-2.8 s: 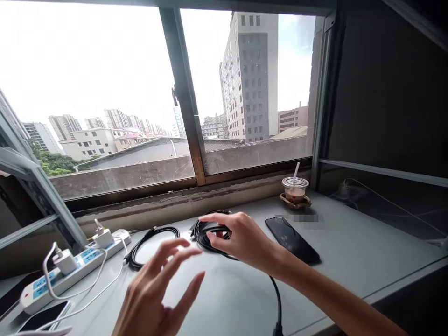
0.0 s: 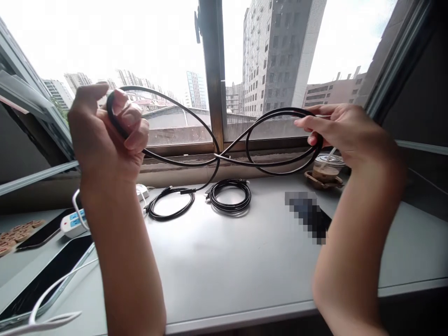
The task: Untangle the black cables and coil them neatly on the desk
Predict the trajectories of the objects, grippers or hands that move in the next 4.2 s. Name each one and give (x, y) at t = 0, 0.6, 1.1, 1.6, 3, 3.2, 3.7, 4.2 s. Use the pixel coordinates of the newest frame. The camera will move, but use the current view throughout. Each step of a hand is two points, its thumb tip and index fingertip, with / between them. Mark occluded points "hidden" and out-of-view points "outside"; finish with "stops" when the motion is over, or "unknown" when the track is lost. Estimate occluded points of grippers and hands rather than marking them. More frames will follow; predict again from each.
black cable: (218, 149) (222, 142) (264, 134) (251, 126) (239, 120) (241, 123) (246, 116) (204, 115)
left hand: (109, 91)/(115, 104) (166, 88)/(153, 124) (260, 166)/(245, 107) (245, 136)/(207, 81) (166, 95)/(185, 115) (190, 108)/(201, 125) (169, 102)/(181, 115) (69, 88)/(105, 106)
right hand: (294, 122)/(294, 119) (279, 95)/(272, 103) (363, 24)/(301, 40) (311, 73)/(292, 72) (302, 84)/(297, 84) (296, 82)/(294, 83) (339, 66)/(317, 85) (290, 96)/(281, 79)

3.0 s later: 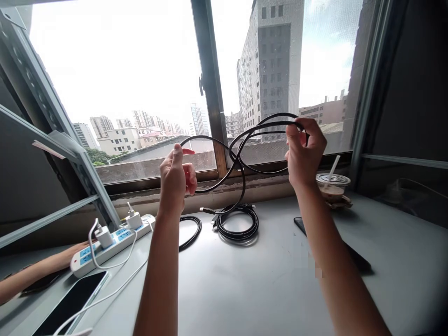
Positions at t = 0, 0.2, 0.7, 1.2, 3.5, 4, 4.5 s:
black cable: (239, 157) (242, 159) (245, 153) (211, 157) (171, 188) (189, 184) (174, 191)
left hand: (181, 144)/(195, 156) (200, 151)/(209, 162) (183, 147)/(192, 155) (116, 149)/(138, 159) (89, 148)/(86, 149) (99, 164)/(105, 163) (103, 178)/(101, 182)
right hand: (288, 127)/(284, 126) (281, 128)/(281, 128) (312, 116)/(300, 127) (278, 137)/(270, 124) (254, 145)/(240, 145) unknown

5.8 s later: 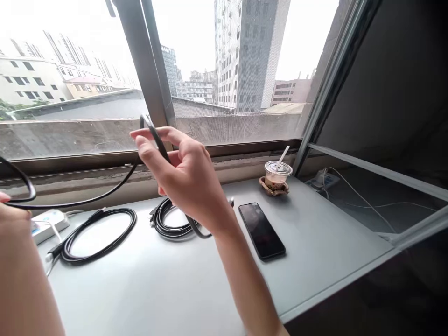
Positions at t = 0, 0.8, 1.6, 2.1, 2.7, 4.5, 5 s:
black cable: (126, 175) (113, 188) (114, 173) (162, 181) (162, 158) (157, 159) (135, 178)
right hand: (134, 140)/(131, 144) (84, 172)/(90, 151) (128, 162)/(134, 129) (149, 158)/(160, 133) (139, 156)/(152, 137) (126, 142)/(159, 128) (148, 162)/(159, 151)

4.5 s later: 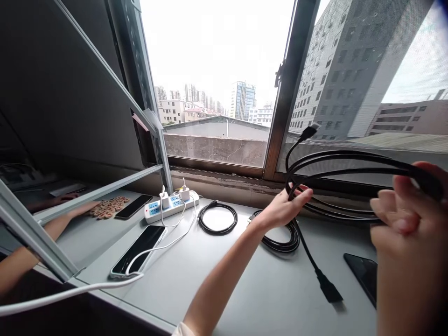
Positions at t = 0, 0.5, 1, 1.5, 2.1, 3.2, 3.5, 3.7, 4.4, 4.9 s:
black cable: (354, 182) (308, 188) (317, 196) (324, 199) (365, 219) (322, 218) (328, 222) (310, 210) (382, 262) (271, 259)
left hand: (309, 186)/(311, 195) (284, 171)/(286, 173) (324, 200)/(311, 192) (328, 190)/(301, 196) (359, 209)/(311, 215) (289, 193)/(279, 194) (295, 190)/(285, 180) (291, 171)/(275, 187) (357, 222)/(301, 237) (279, 222)/(258, 242)
right hand: (380, 173)/(391, 166) (315, 179)/(320, 173) (315, 191)/(315, 170) (322, 193)/(321, 193) (368, 206)/(354, 200) (326, 214)/(345, 246) (333, 215)/(345, 252) (326, 193)/(315, 224) (393, 262)/(362, 262) (284, 235)/(282, 206)

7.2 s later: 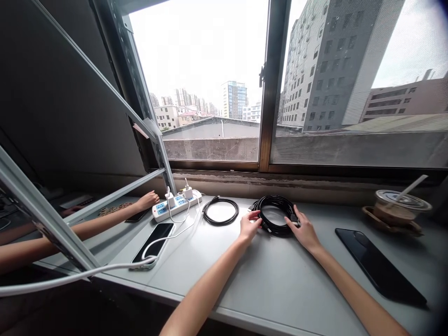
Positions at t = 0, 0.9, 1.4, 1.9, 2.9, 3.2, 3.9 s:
black cable: (221, 211) (221, 211) (221, 211) (221, 211) (219, 204) (233, 209) (233, 210)
left hand: (262, 219)/(261, 212) (260, 219)/(260, 212) (261, 219)/(262, 212) (248, 211)/(246, 207) (237, 201)/(234, 200) (253, 213)/(248, 212) (253, 215)/(249, 217)
right hand: (287, 217)/(294, 204) (287, 217)/(294, 204) (285, 218)/(295, 205) (291, 215)/(297, 204) (295, 211)/(298, 204) (284, 214)/(293, 201) (284, 215)/(293, 202)

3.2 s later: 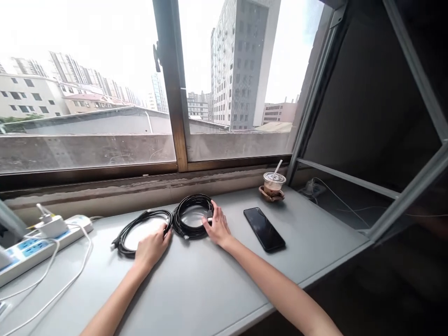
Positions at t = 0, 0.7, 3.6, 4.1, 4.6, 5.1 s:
black cable: (143, 232) (144, 233) (181, 153) (195, 159) (180, 168) (166, 166)
right hand: (203, 218)/(211, 201) (203, 219)/(211, 202) (214, 136)/(208, 148) (270, 141)/(250, 131) (250, 145)/(234, 139) (160, 183)/(179, 143)

